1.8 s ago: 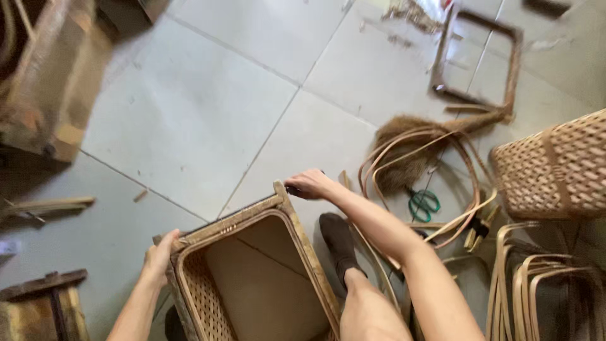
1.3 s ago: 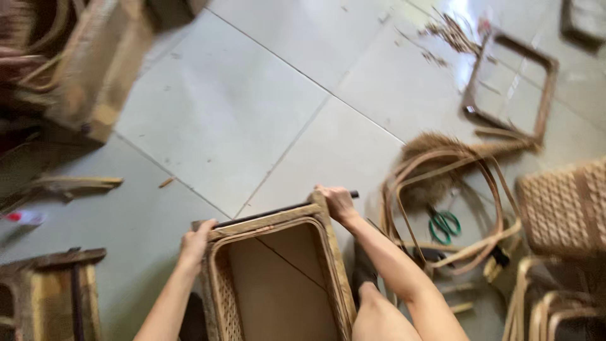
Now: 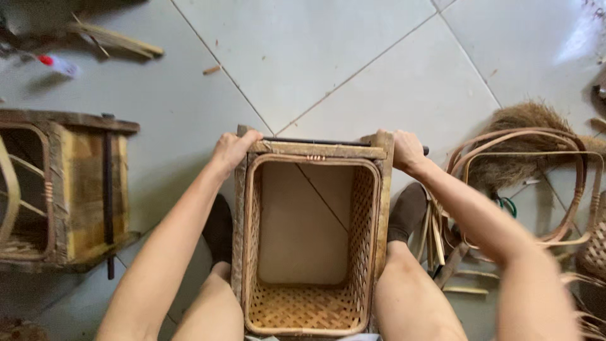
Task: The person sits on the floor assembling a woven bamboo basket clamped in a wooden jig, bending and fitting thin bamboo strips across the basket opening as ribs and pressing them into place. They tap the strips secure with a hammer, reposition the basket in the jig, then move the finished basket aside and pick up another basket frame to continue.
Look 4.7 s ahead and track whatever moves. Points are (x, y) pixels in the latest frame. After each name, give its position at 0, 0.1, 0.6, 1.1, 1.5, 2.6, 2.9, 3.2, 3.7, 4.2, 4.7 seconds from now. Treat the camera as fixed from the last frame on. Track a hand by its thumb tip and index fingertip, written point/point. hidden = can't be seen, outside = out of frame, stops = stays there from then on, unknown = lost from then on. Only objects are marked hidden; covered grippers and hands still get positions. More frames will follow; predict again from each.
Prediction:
wooden jig with woven bamboo basket: (311, 242) (311, 242) (313, 238) (312, 237) (308, 238) (307, 113) (305, 111) (295, 116) (284, 114) (276, 110) (278, 109)
black metal clamp rod: (336, 144) (335, 143) (330, 139) (338, 140) (399, 42) stops
black metal clamp rod: hidden hidden hidden hidden hidden (318, 212) (305, 211) (318, 220) (302, 221) (298, 220) (306, 222)
left hand: (258, 135)/(250, 151) (258, 136)/(251, 152) (262, 132)/(260, 145) (261, 129)/(248, 126) (257, 251)/(239, 216) (259, 218)/(249, 217) (248, 214)/(241, 216) (238, 225)/(237, 228) (232, 224)/(229, 221) (224, 221)/(223, 222) (223, 223)/(223, 223)
right hand: (365, 151)/(381, 144) (370, 139)/(381, 135) (362, 149)/(361, 140) (374, 140)/(378, 133) (377, 247)/(380, 215) (380, 227)/(376, 212) (359, 239)/(367, 231) (361, 221)/(362, 217) (361, 233)/(354, 221) (357, 232)/(354, 226) (354, 221)/(353, 214)

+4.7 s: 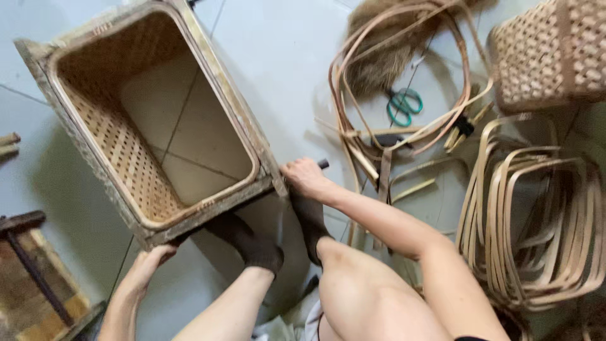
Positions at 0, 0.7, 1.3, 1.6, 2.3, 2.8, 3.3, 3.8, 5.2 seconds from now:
wooden jig with woven bamboo basket: (153, 117) (161, 118) (159, 118) (160, 119) (159, 122) (158, 121) (162, 120) stops
left hand: (173, 245)/(178, 245) (174, 240)/(180, 241) (171, 241)/(179, 245) (172, 238)/(173, 240) (169, 241)/(165, 246) (163, 242)/(151, 240) stops
right hand: (291, 178)/(287, 172) (302, 200)/(291, 184) (294, 192)/(284, 169) (303, 198)/(294, 169) (300, 199)/(293, 181) (295, 172)/(286, 158) (297, 180)/(292, 166) (297, 175)/(292, 177) (295, 178)/(288, 162)

